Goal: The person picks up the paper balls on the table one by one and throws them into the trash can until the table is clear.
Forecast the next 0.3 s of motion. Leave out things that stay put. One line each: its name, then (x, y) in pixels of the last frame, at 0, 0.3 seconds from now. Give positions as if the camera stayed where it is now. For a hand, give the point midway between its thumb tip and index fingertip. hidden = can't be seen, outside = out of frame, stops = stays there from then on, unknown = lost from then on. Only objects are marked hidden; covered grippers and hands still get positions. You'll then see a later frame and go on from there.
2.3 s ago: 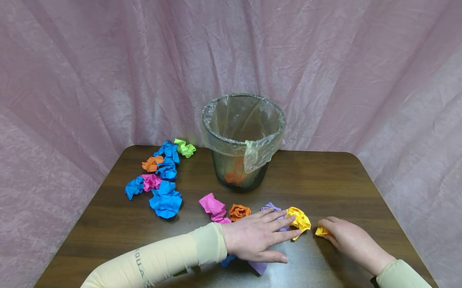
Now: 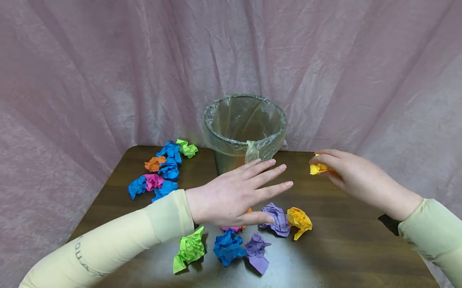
yellow crumpled paper ball: (319, 167) (317, 156)
left hand: (278, 200) (275, 177)
right hand: (314, 170) (312, 158)

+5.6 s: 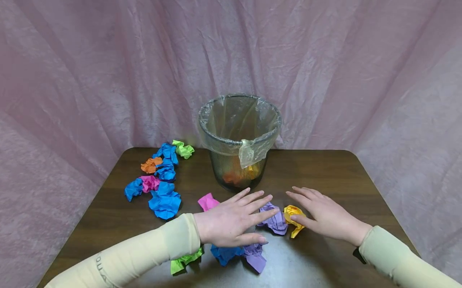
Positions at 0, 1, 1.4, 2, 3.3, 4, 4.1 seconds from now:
yellow crumpled paper ball: (294, 218) (292, 215) (295, 218) (298, 223) (306, 212) (315, 193) (316, 190)
right hand: (286, 203) (284, 206) (288, 212) (290, 220) (302, 211) (312, 194) (312, 190)

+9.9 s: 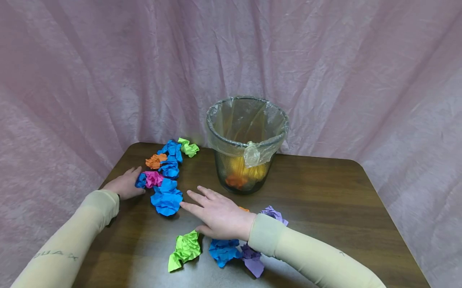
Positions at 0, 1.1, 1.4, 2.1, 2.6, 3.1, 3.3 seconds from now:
small blue crumpled paper ball: (141, 181) (138, 184) (134, 183) (132, 174) (146, 162) (158, 148) (165, 144)
left hand: (143, 179) (140, 183) (137, 184) (134, 173) (150, 161) (166, 147) (173, 143)

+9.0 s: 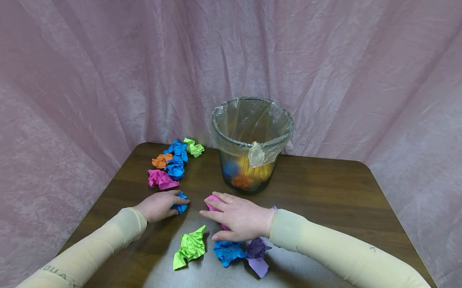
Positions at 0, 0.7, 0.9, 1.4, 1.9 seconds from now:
large blue crumpled paper ball: (180, 203) (180, 204) (181, 205) (178, 200) (174, 187)
left hand: (183, 207) (179, 206) (178, 206) (177, 201) (173, 190)
right hand: (205, 225) (207, 225) (207, 225) (205, 220) (201, 216)

